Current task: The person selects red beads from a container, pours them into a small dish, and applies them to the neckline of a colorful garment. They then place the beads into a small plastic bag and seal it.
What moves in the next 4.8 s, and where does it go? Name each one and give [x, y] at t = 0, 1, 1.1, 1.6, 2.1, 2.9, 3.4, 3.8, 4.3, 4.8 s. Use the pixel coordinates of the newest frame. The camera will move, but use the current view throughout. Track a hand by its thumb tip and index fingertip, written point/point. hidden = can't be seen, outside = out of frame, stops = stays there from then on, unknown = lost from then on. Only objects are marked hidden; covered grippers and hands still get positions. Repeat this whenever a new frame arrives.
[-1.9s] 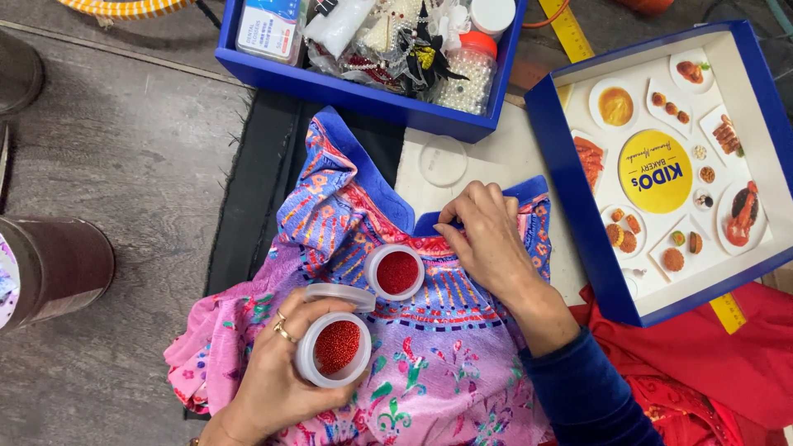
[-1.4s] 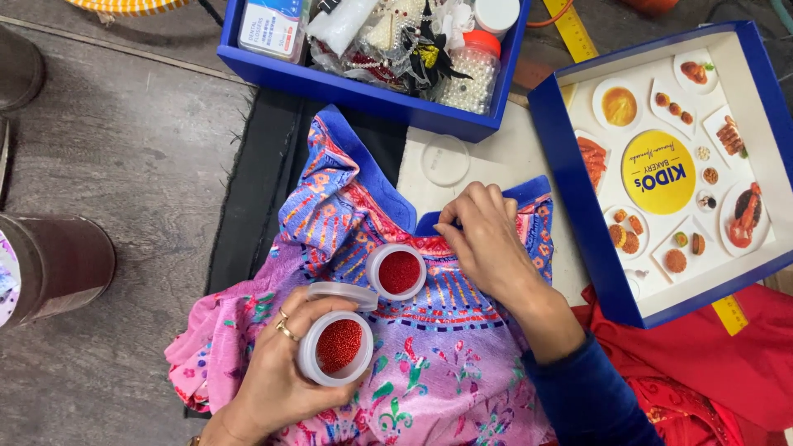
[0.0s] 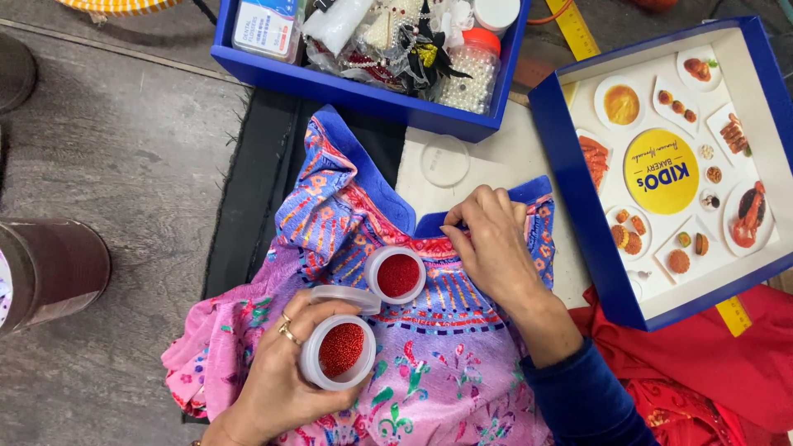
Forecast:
right hand: [446, 229]/[451, 225] [391, 284]/[401, 288] [391, 285]/[400, 288] [383, 280]/[397, 282] [467, 227]/[467, 227] [410, 272]/[414, 277] [445, 233]/[451, 226] [442, 228]/[448, 227] [398, 280]/[402, 283] [442, 228]/[450, 220]

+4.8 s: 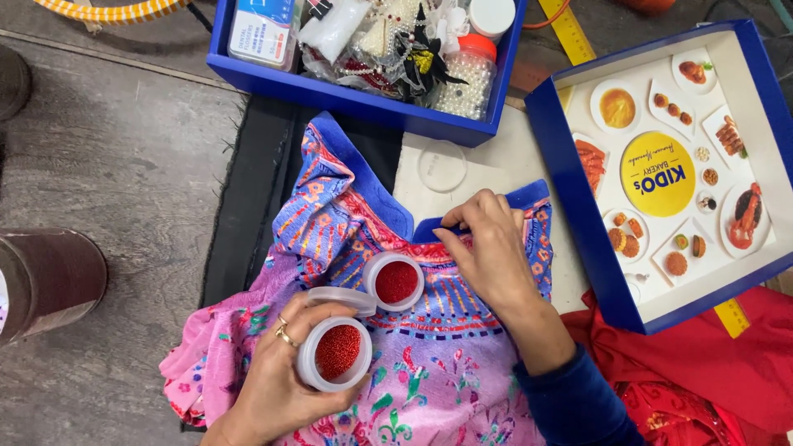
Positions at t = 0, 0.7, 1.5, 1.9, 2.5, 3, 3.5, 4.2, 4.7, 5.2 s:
translucent jar of bright red beads: [335, 353] [334, 354] [331, 352] [326, 355] [335, 384] [352, 397] [360, 391] [340, 264] [324, 238] [325, 240]
round translucent plastic lid: [342, 299] [342, 299] [337, 297] [334, 299] [348, 321] [367, 332] [374, 333] [346, 201] [321, 184] [311, 191]
round translucent plastic lid: [441, 166] [441, 166] [441, 166] [441, 166] [441, 166] [441, 166] [441, 166] [441, 166] [444, 180] [405, 288]
left hand: [365, 377]/[352, 313] [364, 376]/[351, 313] [362, 372]/[347, 312] [358, 375]/[345, 314] [372, 406]/[358, 340] [385, 425]/[379, 355] [389, 417]/[389, 349] [381, 288]/[356, 227] [365, 255]/[333, 199] [368, 245]/[325, 204]
right hand: [438, 233]/[446, 224] [434, 233]/[438, 236] [428, 231]/[435, 224] [425, 232]/[430, 236] [401, 300]/[377, 292] [373, 340]/[360, 336] [390, 366]/[353, 333] [427, 190]/[453, 148] [428, 200]/[448, 147] [413, 323]/[391, 256]

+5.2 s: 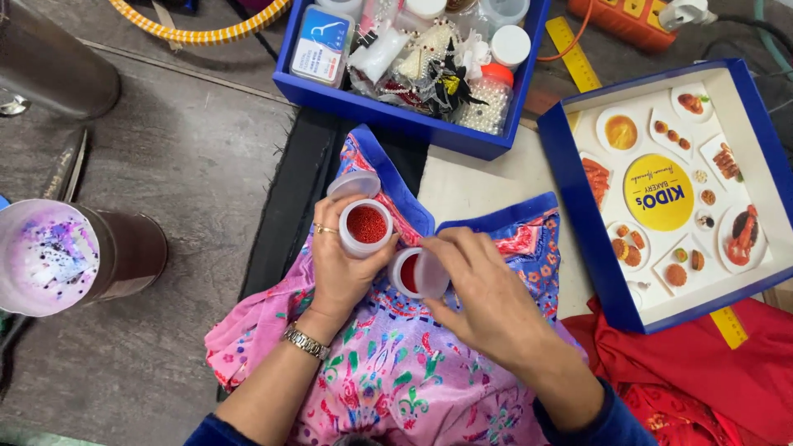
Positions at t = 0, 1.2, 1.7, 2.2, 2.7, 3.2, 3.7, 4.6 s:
translucent jar of bright red beads: [365, 227] [363, 222] [423, 181] [413, 164] [462, 181] stops
round translucent plastic lid: [354, 186] [349, 182] [422, 147] [417, 134] stops
round translucent plastic lid: [431, 273] [467, 269] [485, 256] [513, 242] [508, 245] [417, 265] stops
left hand: [400, 235]/[365, 197] [396, 235]/[367, 197] [446, 212]/[435, 151] [438, 192]/[418, 130] [465, 215]/[456, 160] [415, 312]/[413, 243] [436, 302]/[423, 242] [408, 283]/[420, 239]
right hand: [436, 306]/[421, 243] [454, 290]/[459, 233] [469, 275]/[482, 222] [498, 264]/[515, 213] [493, 266]/[508, 214] [424, 297]/[399, 250] [397, 306]/[420, 243] [394, 284]/[430, 254]

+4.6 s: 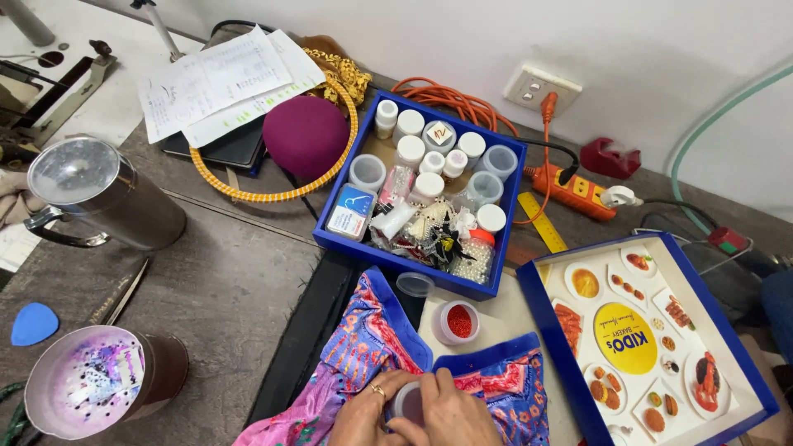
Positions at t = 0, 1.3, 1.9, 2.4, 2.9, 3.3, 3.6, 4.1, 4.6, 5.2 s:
translucent jar of dark red beads: [409, 406] [410, 411] [407, 368] [390, 293] [381, 126] [377, 148] stops
round translucent plastic lid: [411, 404] [413, 409] [419, 365] [402, 289] [385, 121] [377, 145] stops
small clear plastic bag of beads: hidden hidden hidden hidden [310, 291] [319, 297] [361, 310] [418, 420] [424, 414] [418, 406]
left hand: [406, 422]/[418, 376] [415, 436]/[414, 379] [423, 399]/[407, 341] [394, 322]/[369, 267] [253, 231]/[317, 216] [247, 241]/[317, 217] [314, 276]/[359, 250] [419, 415]/[413, 393] [420, 419]/[417, 410] [428, 415]/[411, 407]
right hand: [392, 421]/[426, 389] [417, 441]/[410, 380] [404, 402]/[422, 336] [376, 305]/[395, 263] [374, 143]/[378, 98] [362, 153]/[375, 141] [367, 334]/[369, 327] [432, 432]/[433, 434] [438, 430]/[442, 430] [424, 426]/[416, 422]

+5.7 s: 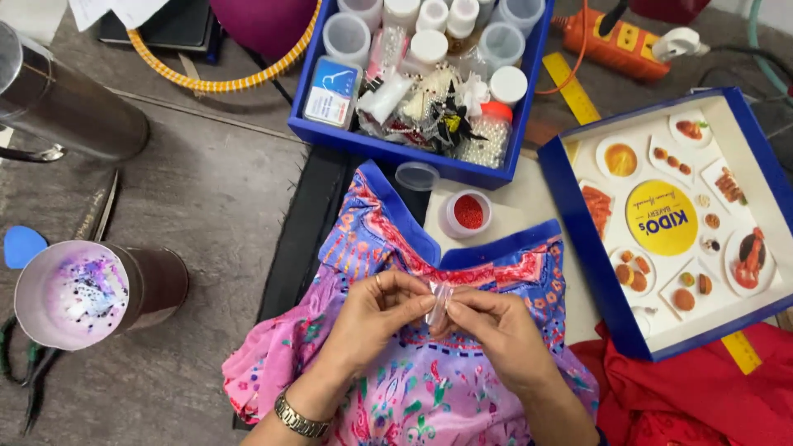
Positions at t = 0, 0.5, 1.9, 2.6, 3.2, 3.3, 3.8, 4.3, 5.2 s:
round translucent plastic lid: [418, 176] [418, 176] [418, 176] [418, 176] [418, 176] [418, 176] [418, 176] [418, 176] [424, 253]
small clear plastic bag of beads: [439, 305] [439, 308] [438, 299] [442, 305] [445, 310] [439, 309] [398, 292] hidden hidden
left hand: [432, 303]/[429, 296] [433, 304]/[430, 299] [427, 320]/[431, 314] [428, 324]/[420, 338] [449, 329]/[434, 293] [451, 329]/[448, 277] [403, 274]/[415, 280] [400, 172]/[389, 155] [408, 249]/[404, 256]
right hand: [446, 305]/[433, 322] [447, 316]/[434, 317] [435, 316]/[437, 323] [439, 318]/[436, 314] [453, 318]/[458, 323] [457, 320]/[459, 325] [516, 253]/[512, 250] [508, 245]/[510, 241] [481, 256]/[485, 253]

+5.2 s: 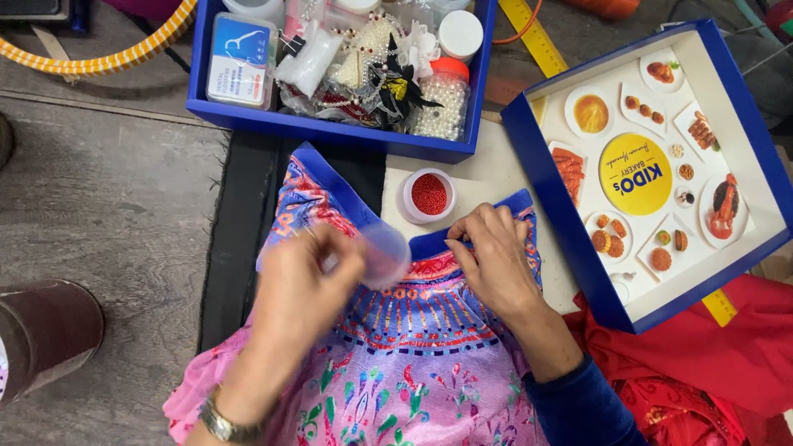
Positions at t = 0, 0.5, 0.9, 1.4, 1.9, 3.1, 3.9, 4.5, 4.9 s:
translucent jar of bright red beads: [428, 196] [428, 196] [428, 196] [428, 196] [428, 196] [428, 196] [428, 196] [427, 194] [445, 208]
round translucent plastic lid: [382, 255] [417, 274] [416, 272] [416, 273] [417, 274] [417, 273] [417, 272] [360, 224] [401, 212]
left hand: [362, 254]/[358, 261] [401, 272]/[396, 281] [401, 268]/[397, 278] [401, 270]/[397, 280] [401, 269]/[397, 279] [400, 270]/[396, 279] [402, 268]/[397, 278] [341, 231]/[342, 241] [386, 213]/[385, 219]
right hand: [449, 244]/[453, 240] [450, 244]/[453, 240] [425, 271]/[424, 273] [461, 246]/[465, 245] [446, 254]/[455, 254] [449, 249]/[448, 245] [432, 263]/[430, 261] [401, 221]/[427, 166] [444, 238]/[422, 173]

